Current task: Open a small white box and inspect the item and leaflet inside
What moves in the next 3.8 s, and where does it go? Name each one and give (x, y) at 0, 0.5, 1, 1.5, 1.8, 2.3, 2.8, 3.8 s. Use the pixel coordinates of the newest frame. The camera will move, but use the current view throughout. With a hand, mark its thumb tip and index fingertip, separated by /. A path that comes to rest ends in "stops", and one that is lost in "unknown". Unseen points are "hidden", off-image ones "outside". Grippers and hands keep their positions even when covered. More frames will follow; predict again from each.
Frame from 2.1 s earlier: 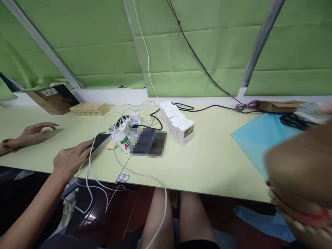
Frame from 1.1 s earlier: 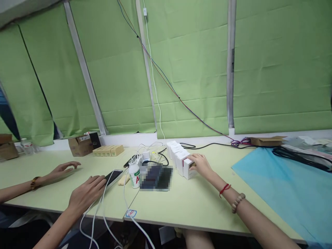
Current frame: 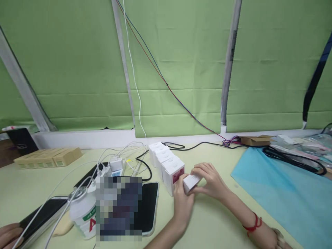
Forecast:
left hand: (193, 190)/(188, 176) (191, 190)/(188, 178) (193, 188)/(187, 183) (195, 192)/(186, 192) (195, 193)/(186, 192) (194, 195)/(186, 192) (194, 195)/(186, 189) (194, 193)/(189, 179)
right hand: (191, 189)/(194, 175) (199, 184)/(202, 184) (205, 186)/(200, 182) (205, 192)/(198, 182) (204, 192)/(198, 183) (203, 191)/(202, 184) (200, 184)/(197, 182) (198, 181)/(200, 181)

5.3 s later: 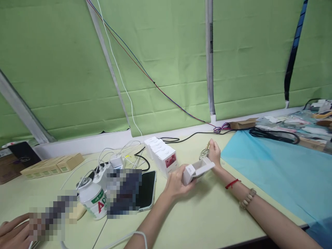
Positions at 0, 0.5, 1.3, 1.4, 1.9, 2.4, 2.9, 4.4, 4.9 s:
small white box with yellow picture: (197, 172) (202, 175) (198, 172) (198, 172) (183, 170) (204, 185) (204, 185) (212, 189) (213, 190)
round glass perfume bottle: (204, 154) (195, 161) (194, 166) stops
small gold bottle cap: (209, 146) (196, 151) (197, 149) (200, 153) (203, 155) hidden hidden hidden (201, 159)
left hand: (194, 179)/(190, 170) (200, 183)/(200, 178) (198, 182)/(196, 169) (198, 182)/(196, 168) (180, 174)/(183, 165) (198, 192)/(195, 186) (199, 192)/(194, 187) (205, 200)/(196, 193) (204, 202)/(194, 193)
right hand: (211, 139)/(210, 148) (195, 146)/(194, 151) (197, 143)/(195, 146) (199, 148)/(198, 149) (199, 156)/(200, 154) (187, 157)/(188, 157) (191, 150)/(189, 145) (196, 159)/(193, 161) (200, 150)/(196, 149)

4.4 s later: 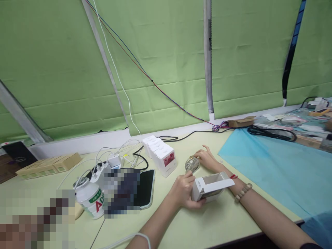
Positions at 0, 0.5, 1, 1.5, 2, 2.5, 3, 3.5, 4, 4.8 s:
small white box with yellow picture: (210, 187) (211, 188) (212, 188) (212, 189) (212, 189) (211, 188) (210, 188) (208, 185) (208, 183) (184, 157)
left hand: (204, 199)/(194, 191) (203, 200)/(193, 191) (202, 200)/(193, 192) (204, 199)/(194, 192) (205, 202)/(194, 192) (203, 201)/(194, 192) (203, 199)/(194, 191) (202, 198)/(194, 189) (202, 196)/(194, 188) (177, 165)/(184, 155)
right hand: (195, 157)/(191, 160) (199, 149)/(195, 148) (198, 160)/(195, 160) (201, 159)/(197, 156) (205, 157)/(198, 150) (202, 157)/(197, 152) (198, 159)/(197, 159) (196, 158)/(196, 155) (203, 151)/(200, 149) (202, 147)/(201, 150)

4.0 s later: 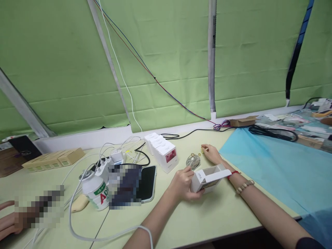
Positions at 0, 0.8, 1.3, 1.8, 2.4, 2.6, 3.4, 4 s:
small white box with yellow picture: (209, 178) (186, 153) (184, 156) (184, 154) (184, 153) (185, 150) (187, 150) (186, 157)
left hand: (203, 191)/(195, 183) (179, 161)/(186, 151) (184, 160)/(190, 153) (180, 160)/(182, 156) (192, 167)/(191, 167) (198, 174)/(193, 171) (191, 165)/(194, 160) (187, 162)/(187, 151)
right hand: (203, 148)/(201, 147) (204, 144)/(202, 147) (192, 147)/(195, 147) (192, 146)/(194, 147) (197, 139)/(198, 142) (199, 138)/(199, 141) (199, 138)/(198, 142) (191, 144)/(190, 148)

